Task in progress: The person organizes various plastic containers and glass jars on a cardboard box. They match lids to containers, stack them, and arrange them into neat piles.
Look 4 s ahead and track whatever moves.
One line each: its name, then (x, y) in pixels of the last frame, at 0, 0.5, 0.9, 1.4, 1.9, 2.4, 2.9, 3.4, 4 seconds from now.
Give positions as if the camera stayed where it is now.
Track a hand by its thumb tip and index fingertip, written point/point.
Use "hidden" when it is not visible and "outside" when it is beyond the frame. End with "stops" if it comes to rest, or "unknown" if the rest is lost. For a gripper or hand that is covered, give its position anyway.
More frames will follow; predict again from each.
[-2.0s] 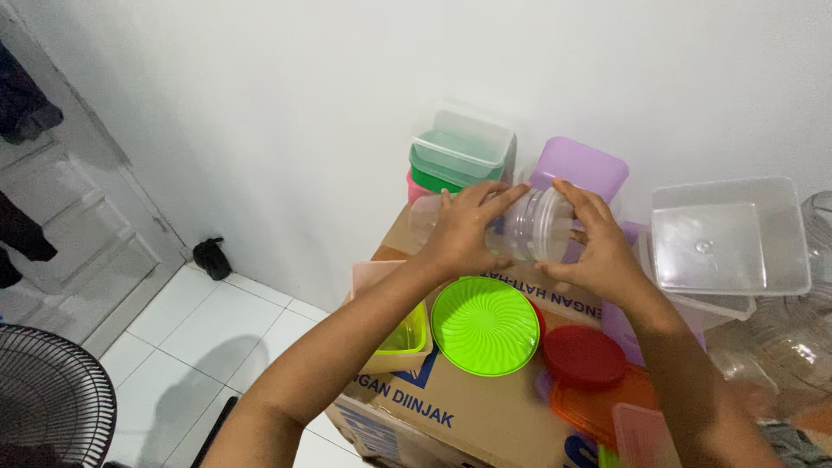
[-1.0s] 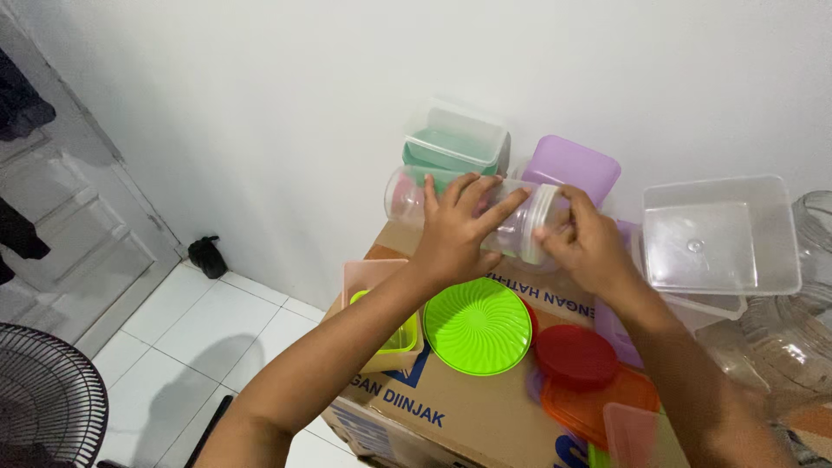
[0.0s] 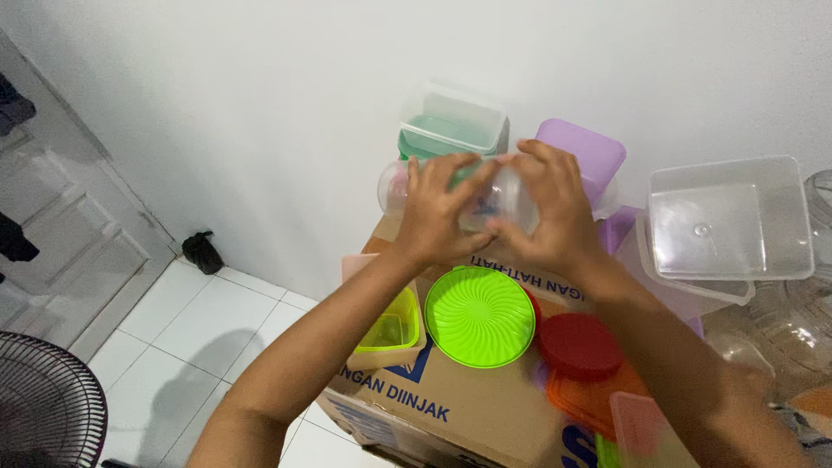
tall clear lidded canister: (458, 195) (446, 183) (416, 184) (422, 185) stops
small lime green container: (391, 325) (391, 325) (391, 325) (391, 325) (383, 329) (401, 290) (541, 427) (543, 446) (543, 446)
pink rectangular lid: (642, 432) (642, 432) (642, 432) (642, 432) (642, 432) (642, 432) outside outside outside
left hand: (490, 239)/(503, 165) (467, 226)/(474, 164) (430, 194)/(394, 138) (438, 201)/(393, 134) (388, 306)/(395, 283) (365, 249)/(371, 236) (490, 374)/(488, 350) (488, 358)/(462, 341) (343, 317)/(346, 304)
right hand: (492, 224)/(505, 162) (480, 195)/(521, 143) (475, 225)/(484, 207) (440, 249)/(439, 208) (493, 300)/(483, 276) (631, 370)/(615, 345) outside/(643, 406) outside/(676, 371) (514, 313)/(473, 291)

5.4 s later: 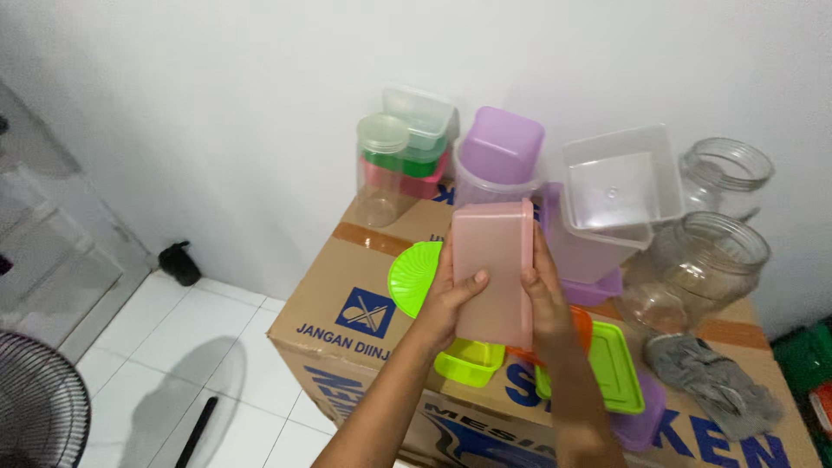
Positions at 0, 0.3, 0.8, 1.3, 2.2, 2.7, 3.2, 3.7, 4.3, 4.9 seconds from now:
pink rectangular container: (489, 273) (521, 277) (559, 295) (596, 316) (630, 270) (615, 245) (594, 225) (515, 191) (410, 63) (414, 108)
pink rectangular lid: (526, 270) (556, 277) (573, 295) (594, 322) (634, 264) (615, 240) (593, 218) (514, 185) (410, 48) (414, 85)
left hand: (486, 273)/(465, 220) (522, 273)/(508, 225) (560, 279)/(532, 218) (603, 262)/(573, 225) (607, 258)/(587, 230) (564, 249)/(554, 232) (553, 250)/(553, 237) (457, 184)/(445, 156) (363, 52)/(362, 47) (378, 83)/(363, 72)
right hand: (524, 271)/(529, 221) (559, 274)/(574, 227) (635, 267)/(629, 234) (662, 257)/(633, 249) (675, 282)/(643, 287) (682, 282)/(677, 256) (613, 286)/(659, 246) (602, 183)/(571, 163) (445, 66)/(466, 35) (449, 98)/(459, 76)

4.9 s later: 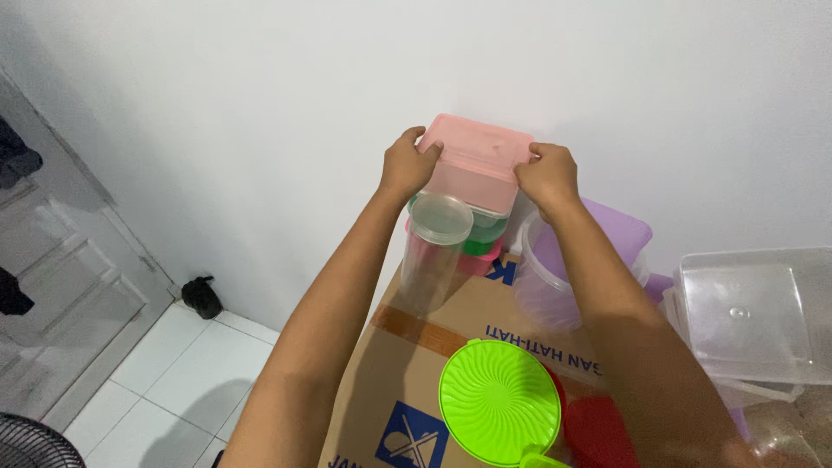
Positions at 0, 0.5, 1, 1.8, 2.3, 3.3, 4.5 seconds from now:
pink rectangular container: (473, 172) (473, 169) (486, 160) stops
red jar lid: (598, 429) (598, 429) (598, 429) (650, 443) outside outside outside
left hand: (437, 145)/(419, 129) (454, 152)/(431, 121) (619, 380)/(612, 338) (638, 423)/(617, 375) outside/(815, 400) outside outside/(818, 277)
right hand: (521, 169)/(535, 142) (540, 170)/(559, 131) (657, 401)/(634, 370) outside/(686, 457) outside outside outside

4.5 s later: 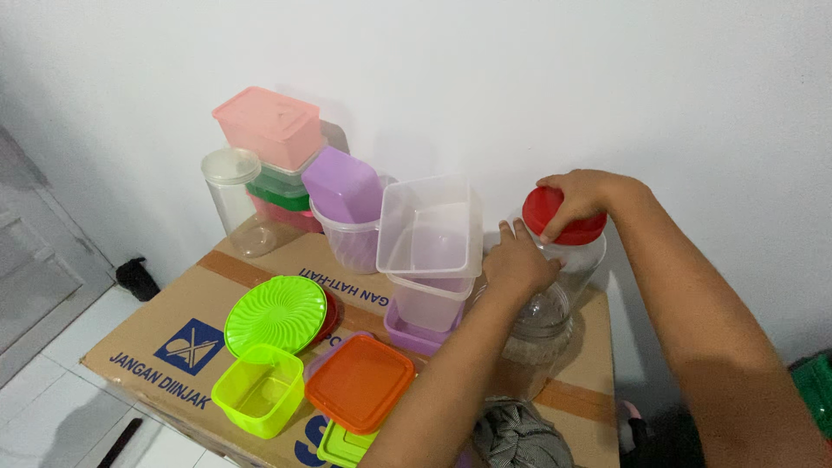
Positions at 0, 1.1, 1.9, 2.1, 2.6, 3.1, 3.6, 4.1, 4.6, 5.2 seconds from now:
red jar lid: (329, 313) (329, 313) (329, 313) (329, 313) (329, 313) (329, 313) (329, 313) (303, 306) (338, 264) (546, 311)
round green ribbed lid: (276, 317) (276, 317) (276, 317) (276, 317) (276, 317) (278, 311) (244, 298) (218, 318) stops
left hand: (561, 265)/(511, 217) (560, 265)/(511, 217) (560, 270)/(510, 219) (561, 269)/(512, 219) (515, 261)/(505, 234) (261, 309)/(244, 295) (207, 309)/(203, 290) (170, 324)/(171, 303) (278, 268)/(293, 242) (529, 325)/(516, 299)
right hand: (554, 246)/(545, 187) (549, 220)/(562, 193) (552, 235)/(553, 177) (550, 236)/(558, 175) (542, 205)/(557, 196) (310, 316)/(313, 293) (295, 305)/(301, 279) (308, 333)/(310, 325) (371, 293)/(370, 275) (534, 384)/(549, 252)

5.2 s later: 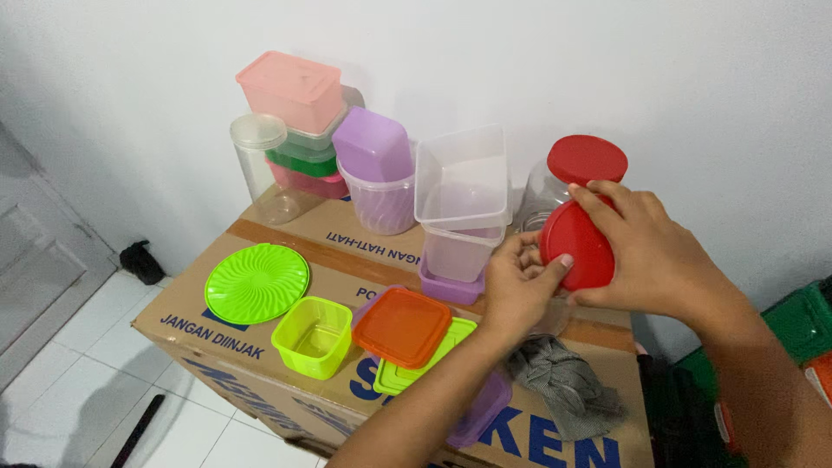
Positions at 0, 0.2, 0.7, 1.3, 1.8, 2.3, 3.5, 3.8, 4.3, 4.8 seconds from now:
red jar lid: (578, 244) (580, 226) (555, 237) (560, 241) (558, 241) (555, 237) (572, 238) stops
clear square container: (462, 178) (462, 178) (462, 178) (462, 178) (462, 178) (462, 178) (351, 241) (326, 249) (329, 248) (362, 250)
square lime green lid: (424, 360) (424, 360) (424, 360) (424, 360) (424, 360) (424, 360) (424, 360) (439, 371) (450, 336) (446, 246)
left hand: (565, 257)/(549, 237) (558, 251)/(541, 240) (567, 288)/(511, 240) (569, 292)/(513, 244) (570, 294)/(512, 245) (557, 301)/(508, 243) (321, 280)/(305, 257) (295, 288)/(287, 264) (297, 283)/(287, 266) (319, 273)/(312, 255)
right hand: (572, 308)/(581, 190) (573, 276)/(573, 174) (552, 265)/(533, 205) (564, 257)/(569, 218) (563, 273)/(549, 199) (535, 270)/(553, 196) (420, 274)/(429, 250) (457, 338)/(458, 308) (491, 292)/(489, 280) (511, 201)/(503, 190)

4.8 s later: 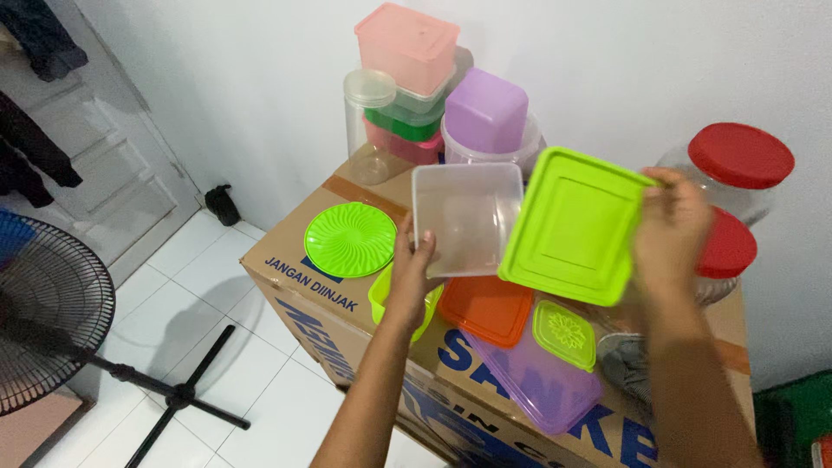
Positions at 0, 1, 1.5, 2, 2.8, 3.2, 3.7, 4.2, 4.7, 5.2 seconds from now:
round green ribbed lid: (350, 239) (350, 239) (350, 239) (350, 239) (350, 239) (350, 239) (350, 239) (350, 239) (350, 239) (315, 247)
clear square container: (465, 220) (471, 228) (437, 231) (363, 144) (340, 161) (389, 165) (443, 155) (456, 128) (437, 110) (437, 110)
square lime green lid: (577, 226) (488, 229) (434, 242) (344, 134) (339, 146) (391, 150) (446, 141) (458, 120) (440, 102) (440, 102)
clear round tub holding a purple container: (490, 126) (490, 126) (490, 126) (490, 126) (480, 130) (506, 100) (543, 64) (549, 69) (518, 94) (383, 139)
left hand: (428, 237)/(414, 218) (457, 251)/(425, 209) (398, 204)/(397, 180) (348, 147)/(334, 128) (358, 178)/(353, 178) (401, 175)/(394, 183) (445, 169)/(427, 178) (461, 207)/(478, 168) (446, 194)/(458, 153) (333, 279)/(329, 220)
right hand: (650, 186)/(643, 174) (541, 183)/(540, 169) (478, 238)/(481, 184) (428, 161)/(436, 133) (465, 169)/(477, 148) (507, 134)/(511, 130) (539, 108)/(550, 99) (553, 117)/(561, 108) (527, 144)/(533, 132) (411, 176)/(412, 161)

